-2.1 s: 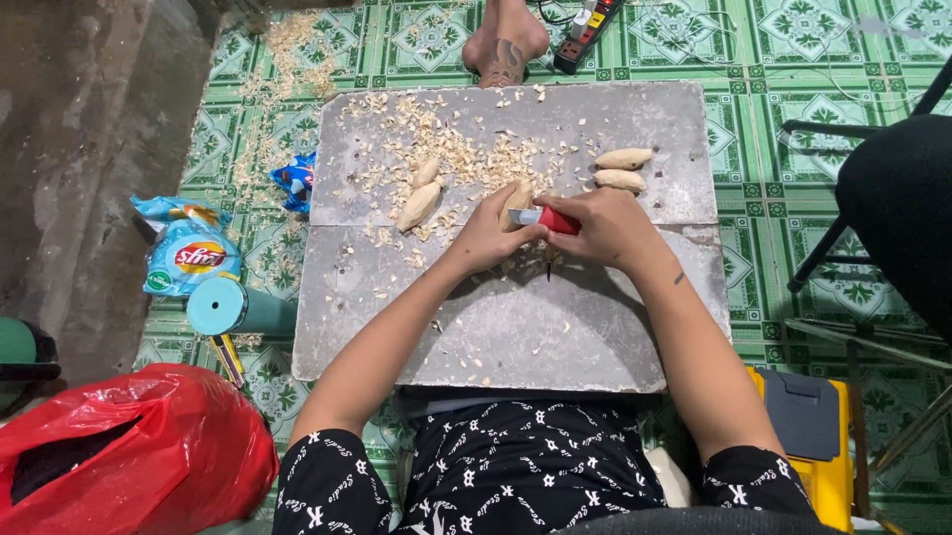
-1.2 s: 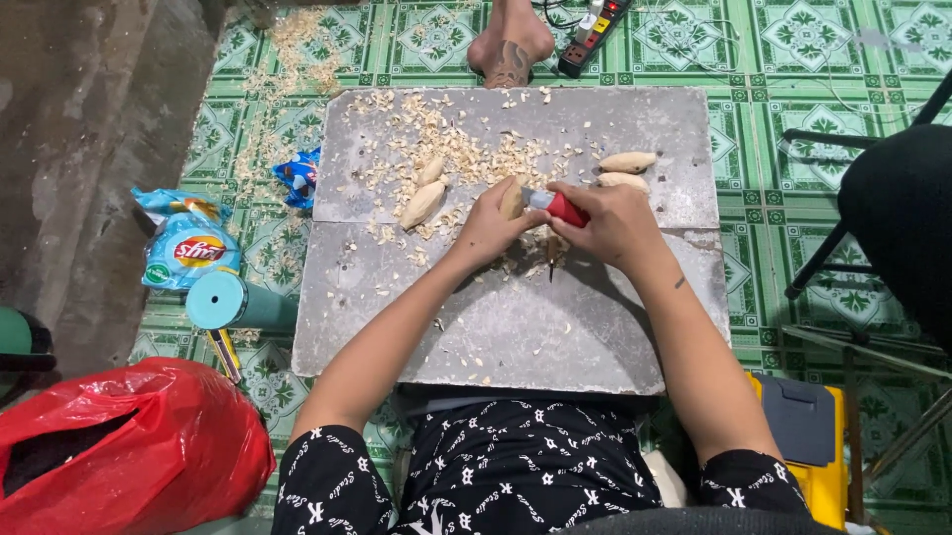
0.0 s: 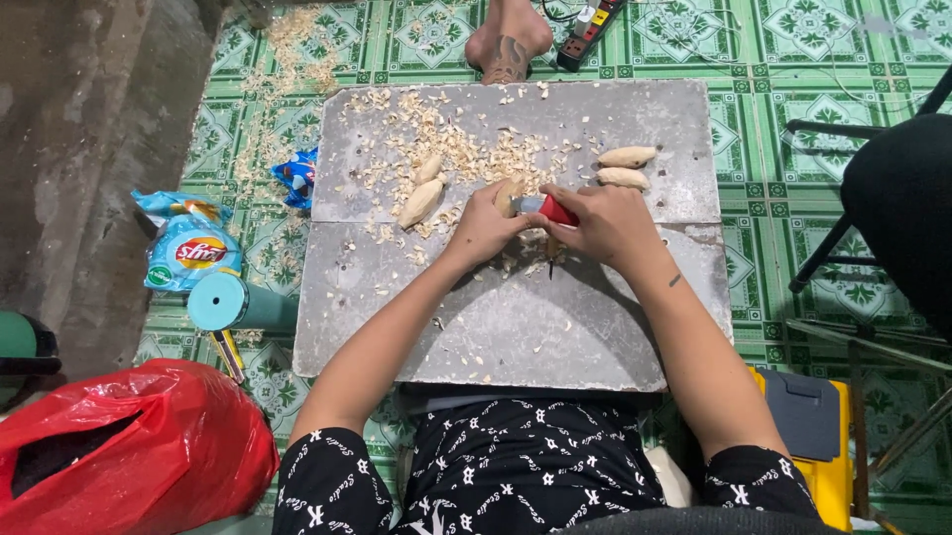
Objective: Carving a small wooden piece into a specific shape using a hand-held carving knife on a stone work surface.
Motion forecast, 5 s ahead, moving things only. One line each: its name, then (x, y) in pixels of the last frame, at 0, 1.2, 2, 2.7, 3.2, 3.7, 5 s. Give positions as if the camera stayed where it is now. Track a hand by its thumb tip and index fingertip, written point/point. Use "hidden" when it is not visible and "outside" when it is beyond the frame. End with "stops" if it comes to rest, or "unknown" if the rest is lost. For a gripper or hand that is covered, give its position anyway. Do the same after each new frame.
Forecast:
left hand: (551, 222)/(516, 217) (550, 223)/(520, 212) (549, 227)/(531, 203) (549, 224)/(521, 208) (550, 206)/(523, 207) (550, 233)/(529, 213) (547, 221)/(514, 217)

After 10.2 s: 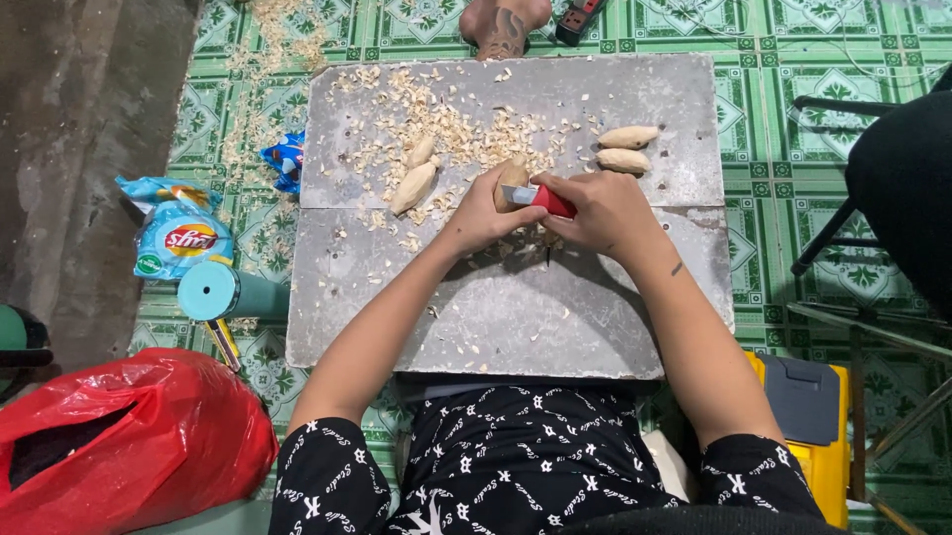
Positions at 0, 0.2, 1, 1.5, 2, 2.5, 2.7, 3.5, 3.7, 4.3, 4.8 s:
red-handled carving knife: (544, 198) (548, 194) (549, 190) (549, 189) (552, 183) (551, 186) (548, 194) (550, 189) (554, 178) (545, 198) (548, 190)
left hand: (550, 217)/(525, 199) (553, 213)/(521, 198) (555, 203)/(522, 197) (552, 202)/(511, 204) (547, 192)/(514, 200) (537, 196)/(529, 187) (540, 204)/(528, 198) (547, 200)/(509, 204) (544, 186)/(508, 203) (547, 208)/(520, 203) (546, 200)/(505, 201)
right hand: (541, 214)/(544, 184) (544, 209)/(545, 178) (547, 205)/(545, 171) (548, 205)/(547, 169) (548, 199)/(552, 166) (550, 202)/(551, 170) (548, 213)/(543, 178) (548, 207)/(549, 172) (551, 195)/(558, 161) (547, 218)/(543, 182) (542, 208)/(546, 171)

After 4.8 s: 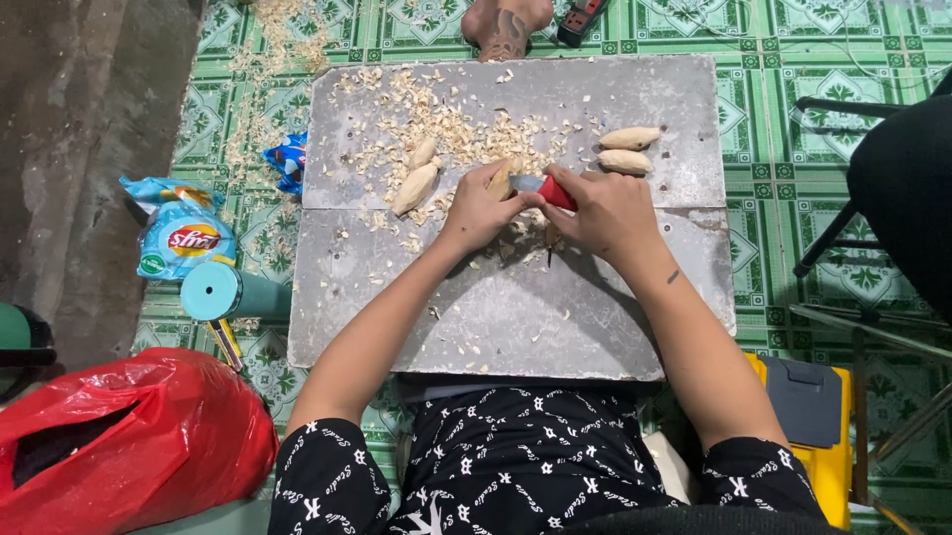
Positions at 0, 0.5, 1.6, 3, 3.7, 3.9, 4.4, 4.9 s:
small tapered wooden piece: (503, 180) (503, 179) (507, 178) (498, 175) (501, 183) (501, 182) (498, 167) (498, 155)
left hand: (549, 198)/(508, 200) (544, 191)/(515, 188) (547, 192)/(512, 199) (547, 189)/(503, 194) (508, 152)/(505, 193) (507, 157)/(510, 186) (503, 170)/(512, 163) (510, 165)/(506, 134)
right hand: (545, 207)/(548, 170) (550, 201)/(554, 169) (554, 200)/(559, 167) (553, 198)/(563, 164) (554, 204)/(559, 173) (553, 206)/(556, 176) (553, 220)/(553, 190) (555, 220)/(555, 187)

